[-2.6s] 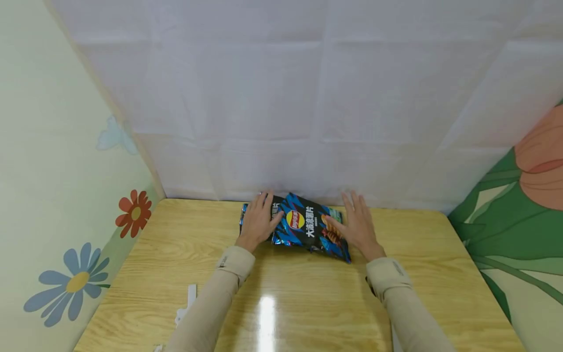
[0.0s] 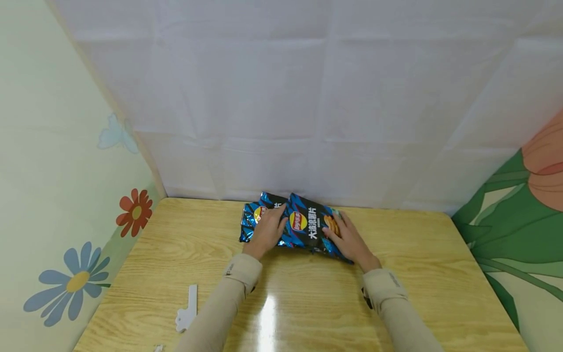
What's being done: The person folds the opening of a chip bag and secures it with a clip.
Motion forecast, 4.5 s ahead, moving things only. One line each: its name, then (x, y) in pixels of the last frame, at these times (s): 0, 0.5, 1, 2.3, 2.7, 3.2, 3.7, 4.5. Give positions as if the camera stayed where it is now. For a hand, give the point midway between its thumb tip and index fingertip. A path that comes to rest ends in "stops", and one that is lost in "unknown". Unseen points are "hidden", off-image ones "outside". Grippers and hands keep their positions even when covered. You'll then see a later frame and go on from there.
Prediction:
blue and black Lay's chip bag: (314, 227) (315, 230) (316, 233) (316, 245) (315, 249) (314, 254) (313, 257) (310, 265)
left hand: (296, 211) (296, 213) (296, 215) (296, 223) (294, 225) (293, 227) stops
right hand: (338, 220) (341, 224) (342, 229) (343, 241) (343, 245) (342, 249) (343, 255) (340, 267)

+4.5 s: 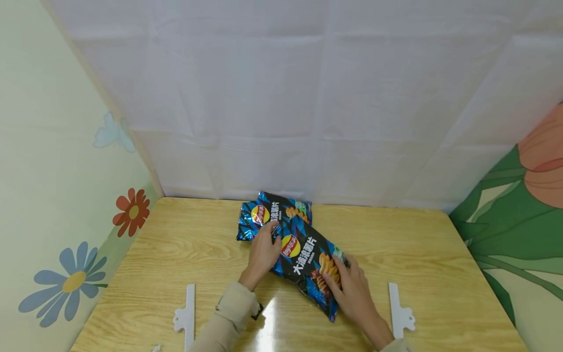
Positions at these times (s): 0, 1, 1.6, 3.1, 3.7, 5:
blue and black Lay's chip bag: (308, 263) (306, 271) (305, 276) (305, 279) (306, 282) (313, 289)
left hand: (288, 229) (293, 233) (294, 235) (298, 235) (294, 238) (287, 249)
right hand: (337, 265) (337, 278) (336, 287) (337, 266) (342, 272) (356, 283)

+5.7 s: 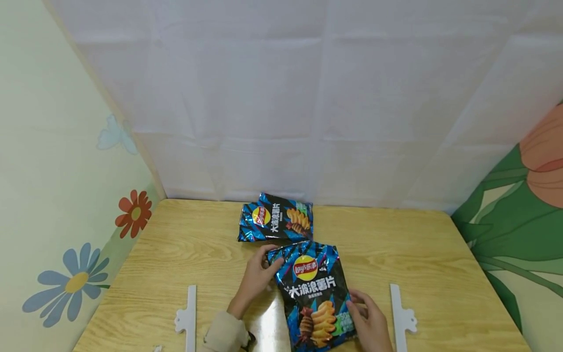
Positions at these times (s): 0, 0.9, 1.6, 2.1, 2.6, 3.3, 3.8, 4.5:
blue and black Lay's chip bag: (314, 296) (311, 303) (310, 307) (310, 308) (311, 309) (311, 311) (308, 311) (304, 313)
left hand: (290, 254) (288, 257) (287, 259) (288, 260) (289, 261) (292, 261) (298, 261) (312, 261)
right hand: (360, 298) (352, 301) (349, 294) (347, 280) (341, 270) (344, 271) (341, 273) (337, 276)

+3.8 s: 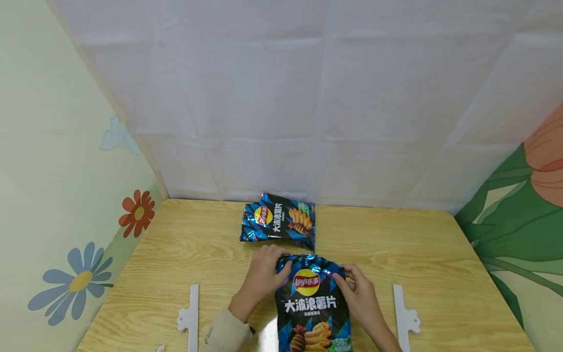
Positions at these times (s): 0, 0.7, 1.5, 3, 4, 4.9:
left hand: (301, 261) (314, 261) (311, 264) (312, 266) (318, 273) (324, 283)
right hand: (344, 273) (339, 276) (341, 283) (336, 284) stops

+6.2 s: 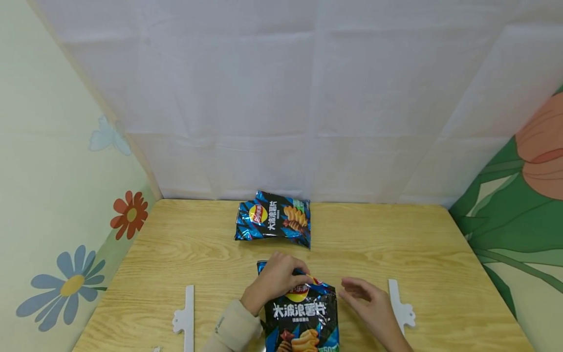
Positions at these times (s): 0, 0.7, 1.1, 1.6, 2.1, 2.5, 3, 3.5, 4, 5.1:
long white bag clip: (398, 314) (398, 314) (398, 314) (398, 314) (399, 314) (398, 314) (396, 314) (390, 310) (379, 303) (368, 290)
right hand: (350, 288) (384, 295) (399, 300) (410, 301) (412, 305) (411, 306) (408, 306) (401, 299) (391, 296) (385, 283)

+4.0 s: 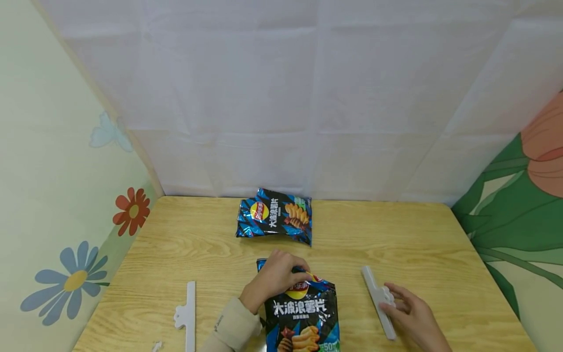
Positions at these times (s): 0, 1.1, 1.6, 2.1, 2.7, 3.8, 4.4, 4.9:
long white bag clip: (380, 301) (369, 288) (361, 287) (352, 286) (345, 286) (334, 288) stops
left hand: (321, 278) (321, 279) (321, 278) (322, 278) (322, 277) (319, 274) (307, 267) (302, 264)
right hand: (392, 294) (387, 281) (375, 280) (367, 278) (361, 280) (348, 280) stops

